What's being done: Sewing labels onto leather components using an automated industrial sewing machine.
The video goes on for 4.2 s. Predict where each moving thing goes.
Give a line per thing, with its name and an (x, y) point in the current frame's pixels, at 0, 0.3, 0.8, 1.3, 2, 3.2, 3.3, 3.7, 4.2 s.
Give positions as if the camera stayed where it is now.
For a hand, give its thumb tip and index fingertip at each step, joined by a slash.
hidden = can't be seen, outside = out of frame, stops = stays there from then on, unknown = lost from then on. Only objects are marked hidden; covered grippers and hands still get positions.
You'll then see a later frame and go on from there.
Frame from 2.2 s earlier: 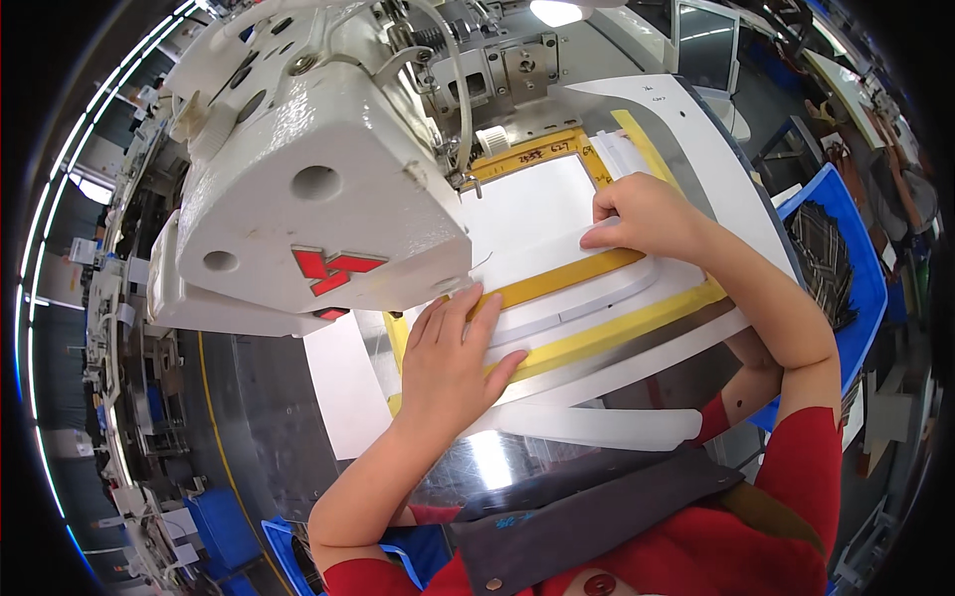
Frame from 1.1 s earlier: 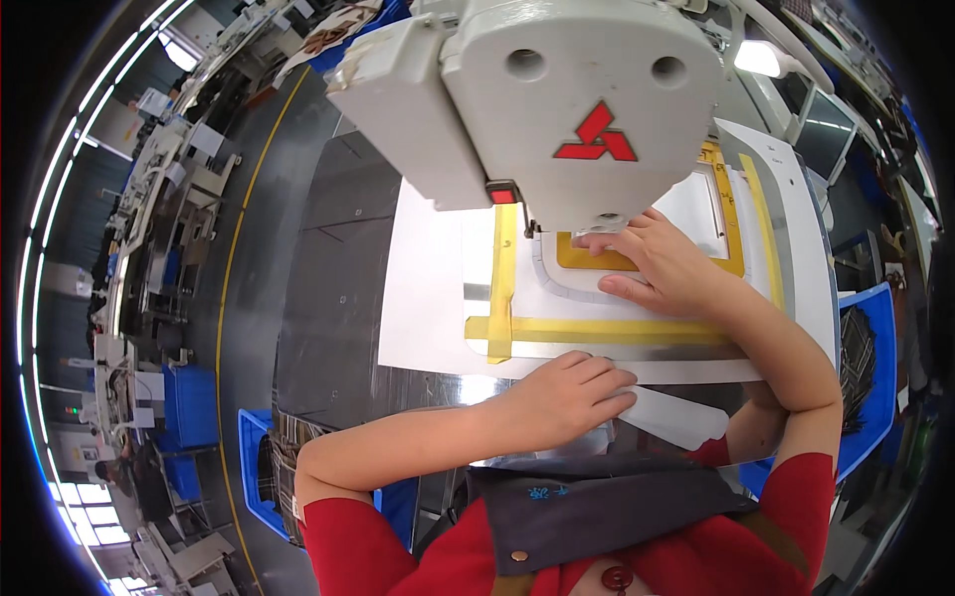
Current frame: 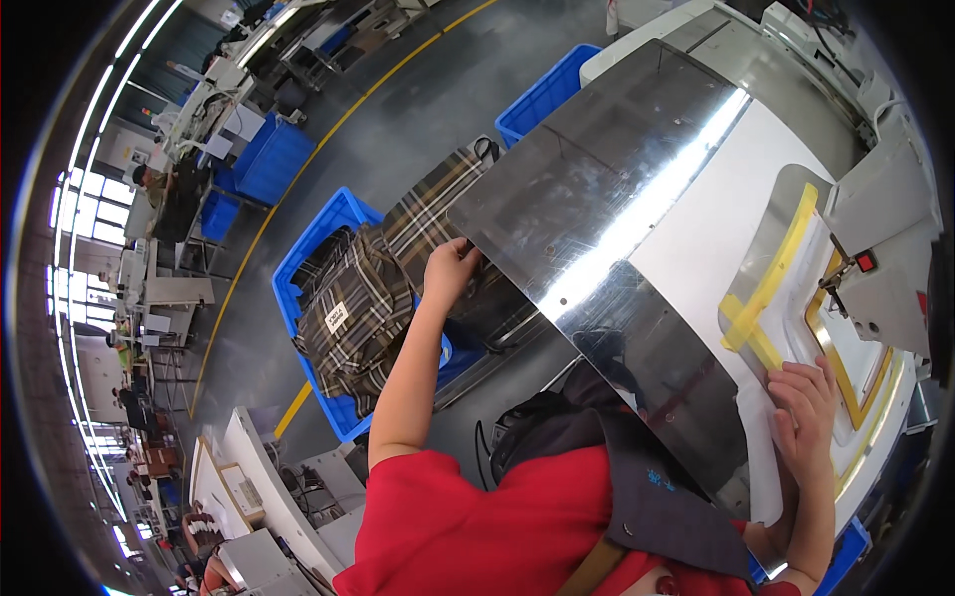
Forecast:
dark plaid fabric panel: (440, 223) (391, 208) (601, 268) (660, 258) (768, 328) (833, 317) (836, 323) (838, 337) (836, 333)
white rounded strip: (761, 454) (757, 456) (709, 434) (722, 479) stops
left hand: (481, 246)/(468, 254) (349, 198)/(363, 206) (700, 250)/(684, 244) (734, 209)/(724, 196) (726, 179)/(743, 163) (730, 249)/(740, 236) (722, 319)/(751, 305) (725, 352)/(762, 331) (730, 361)/(764, 342)
right hand: (776, 405)/(777, 387) (747, 451)/(753, 417) (694, 507)/(695, 459) (722, 323)/(711, 292) (801, 420)/(808, 395) (829, 413)/(830, 411) (805, 419)/(816, 406) (797, 431)/(809, 424) (801, 438)/(816, 427)

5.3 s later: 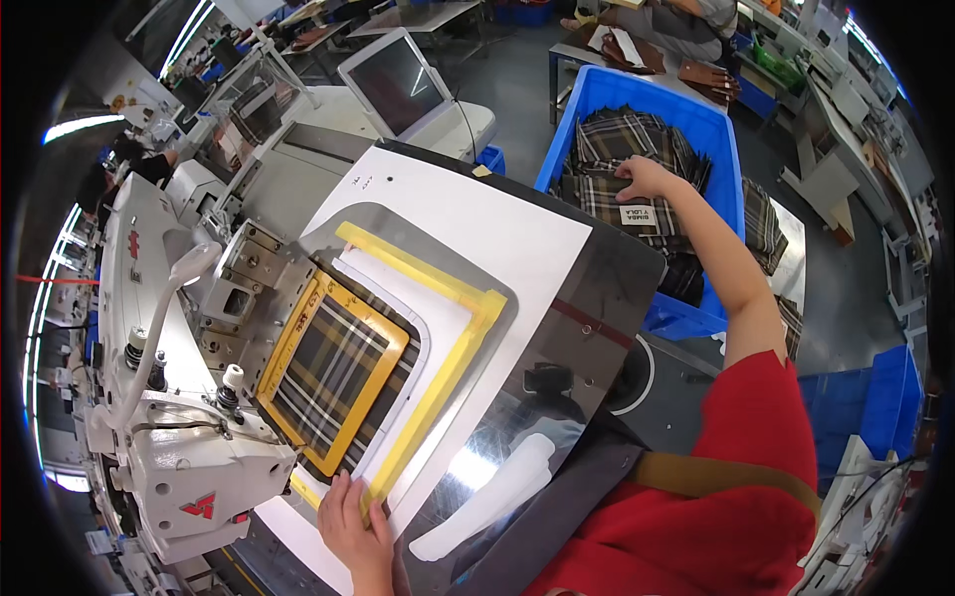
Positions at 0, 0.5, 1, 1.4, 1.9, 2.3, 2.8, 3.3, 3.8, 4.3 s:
plaid pocket piece with white label: (630, 209) (618, 199) (623, 202) (611, 181) (398, 354) (333, 387) (324, 379) (327, 372) (323, 366) (329, 360)
left hand: (372, 502)/(356, 483) (372, 500)/(357, 484) (375, 498)/(359, 482) (376, 496)/(361, 480) (351, 492)/(338, 480) (300, 435)/(292, 420) (322, 436)/(295, 413) (322, 431)/(302, 413) (329, 438)/(308, 419) (324, 433)/(312, 407)
right hand: (620, 192)/(618, 175) (619, 176)/(617, 171) (618, 188)/(621, 178) (611, 146)/(613, 140) (365, 301)/(360, 293) (292, 374)/(287, 371) (360, 439)/(344, 433) (366, 437)/(344, 434) stops

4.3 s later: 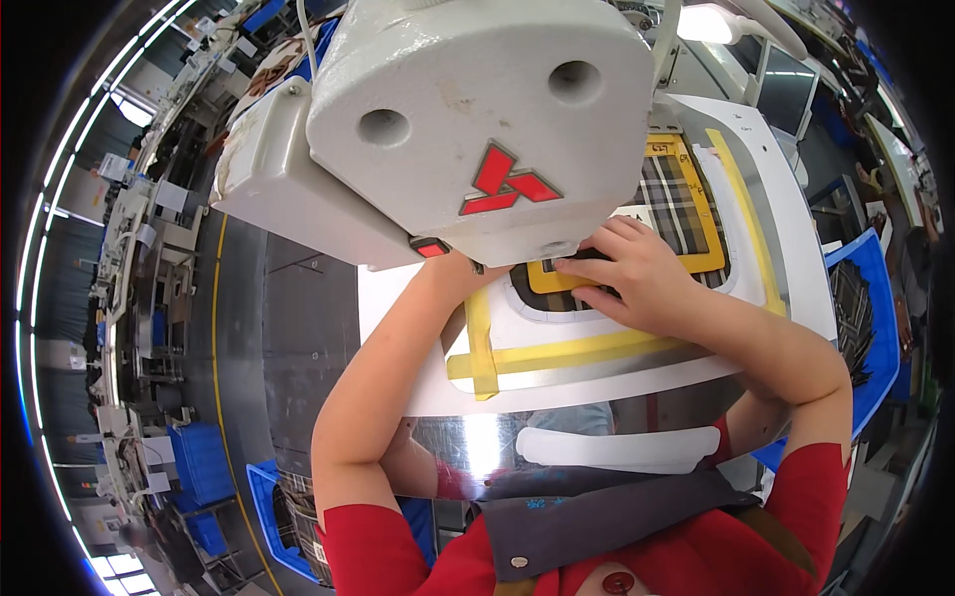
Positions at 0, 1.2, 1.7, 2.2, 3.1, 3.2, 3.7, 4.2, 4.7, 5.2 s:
plaid pocket piece with white label: (654, 209) (656, 211) (635, 207) (609, 230) stops
left hand: (517, 245)/(532, 213) (498, 239)/(514, 217) (494, 231)/(515, 209) (491, 221)/(492, 199) (583, 269)/(580, 224) (581, 265)/(581, 218) (556, 266)/(570, 223) (560, 266)/(569, 226) (553, 264)/(564, 225) (612, 260)/(614, 215)
right hand: (580, 294)/(557, 268) (583, 283)/(567, 263) (585, 275)/(570, 253) (568, 237)/(551, 205) (681, 223)/(675, 189) (679, 222)/(672, 188) (669, 222)/(664, 190) (673, 216)/(668, 186) (672, 223)/(665, 188) (663, 228)/(658, 194)

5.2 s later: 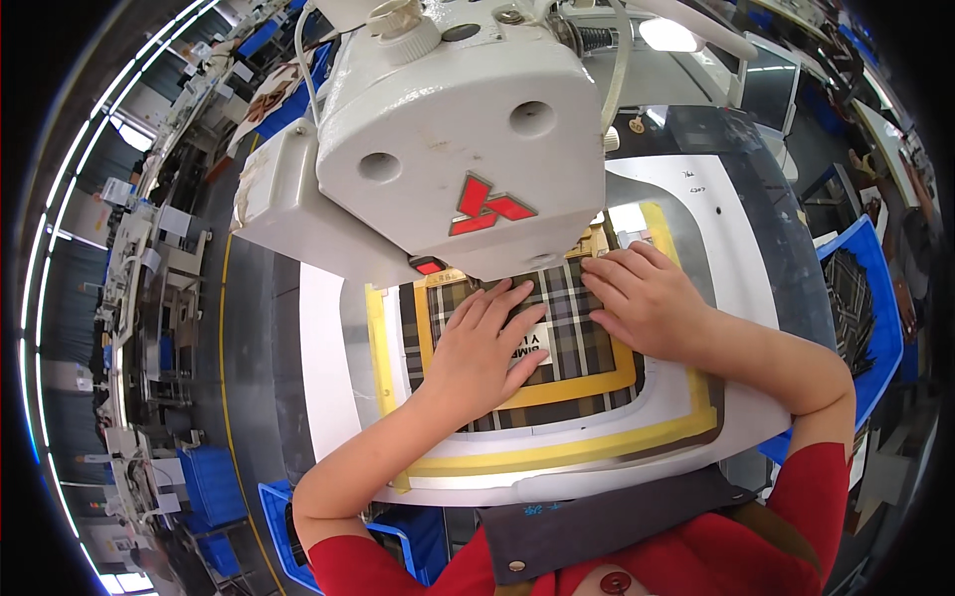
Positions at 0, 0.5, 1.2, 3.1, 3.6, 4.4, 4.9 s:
dark plaid fabric panel: (549, 413) (549, 413) (549, 413) (549, 413) (549, 413) (549, 413) (559, 323)
plaid pocket piece with white label: (537, 328) (537, 328) (537, 328) (537, 328) (537, 328) (537, 328) (565, 237)
white rounded strip: (609, 475) (609, 475) (609, 475) (609, 475) (628, 441) (582, 389) (551, 480)
left hand: (538, 352)/(540, 307) (569, 349)/(569, 296) (572, 355)/(573, 295) (540, 309)/(510, 272) (586, 491)/(613, 424) (503, 434)/(522, 394) (515, 399)/(526, 383)
right hand: (598, 315)/(593, 279) (602, 318)/(589, 286) (622, 381)/(604, 359) (591, 279)/(578, 264) (588, 290)/(579, 265) (623, 274)/(618, 262) (703, 228)/(703, 222)

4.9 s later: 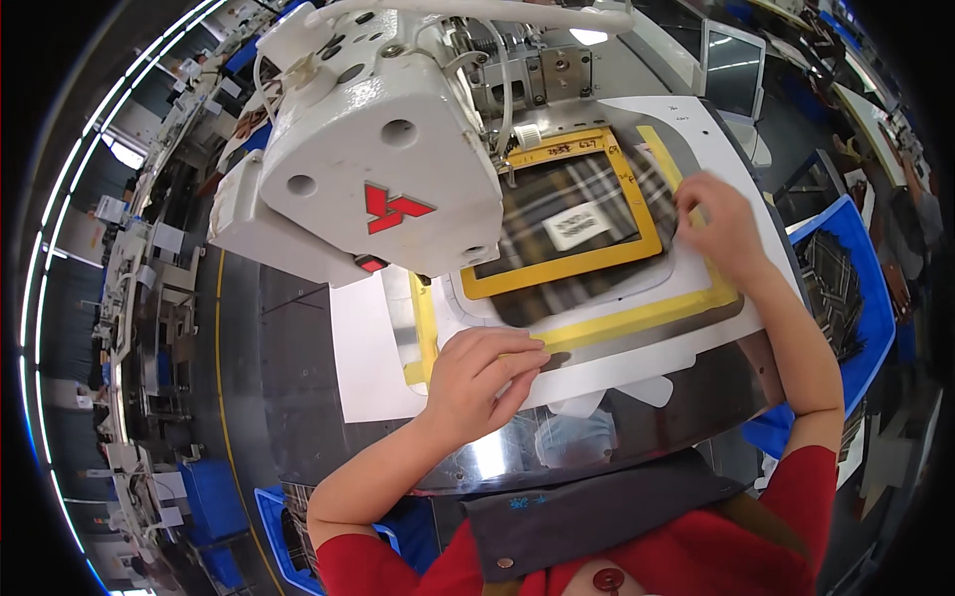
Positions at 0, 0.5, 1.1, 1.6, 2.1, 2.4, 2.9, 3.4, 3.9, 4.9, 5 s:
dark plaid fabric panel: (567, 295) (481, 229) (321, 540) hidden hidden hidden hidden hidden hidden hidden hidden
plaid pocket piece with white label: (567, 218) (494, 203) (318, 543) hidden hidden hidden hidden hidden hidden hidden hidden
white reinforcement strip: (645, 390) (645, 390) (586, 432) (521, 426) (506, 407) (488, 358) (508, 333) (534, 327) (539, 334) (491, 365) (491, 365)
left hand: (530, 370)/(541, 351) (377, 334)/(427, 307) (326, 563)/(311, 555) (513, 465)/(504, 372) (509, 400)/(499, 399) (482, 389)/(462, 392) (512, 403)/(502, 351) (504, 398)/(497, 349) (508, 399)/(501, 351) (522, 420)/(521, 404) (522, 421)/(520, 407)
right hand: (688, 206)/(688, 201) (591, 372)/(588, 367) (589, 447)/(587, 438) (530, 428)/(539, 414) (514, 416)/(513, 382) (503, 347)/(516, 335) (540, 325)/(560, 308) (593, 300)/(612, 280) (557, 269)/(552, 254) (542, 343)/(529, 324) (578, 324)/(569, 309)

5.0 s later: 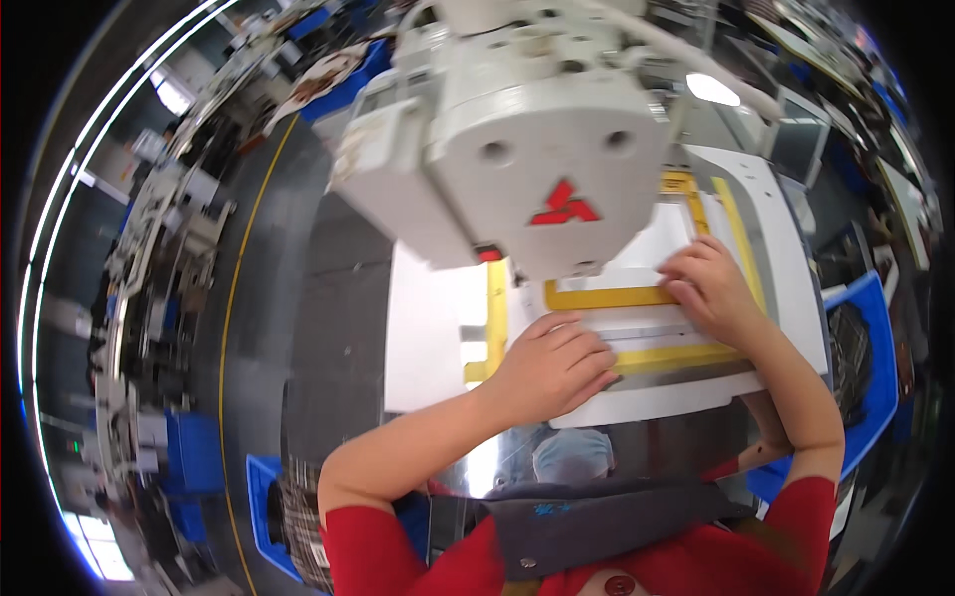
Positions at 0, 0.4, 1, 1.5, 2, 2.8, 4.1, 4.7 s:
second dark plaid fabric panel: (332, 444) (332, 444) (329, 427) (255, 465) (415, 323) (456, 346) (604, 313) (631, 306)
white rounded strip: (642, 405) (598, 403) (553, 435) (553, 439) (558, 446) (601, 443) stops
left hand: (609, 372)/(613, 355) (254, 376)/(247, 363) (353, 435)/(346, 427) (242, 446)/(249, 433) (447, 341)/(436, 329) (466, 253)/(457, 227) (480, 255)/(472, 231) (486, 250)/(488, 228)
right hand: (671, 287)/(663, 273) (651, 408)/(623, 393) (595, 435)/(564, 430) (595, 439)/(559, 435) (576, 446)/(549, 433) (541, 354)/(509, 335) (693, 346)/(677, 321) (695, 219)/(696, 211)

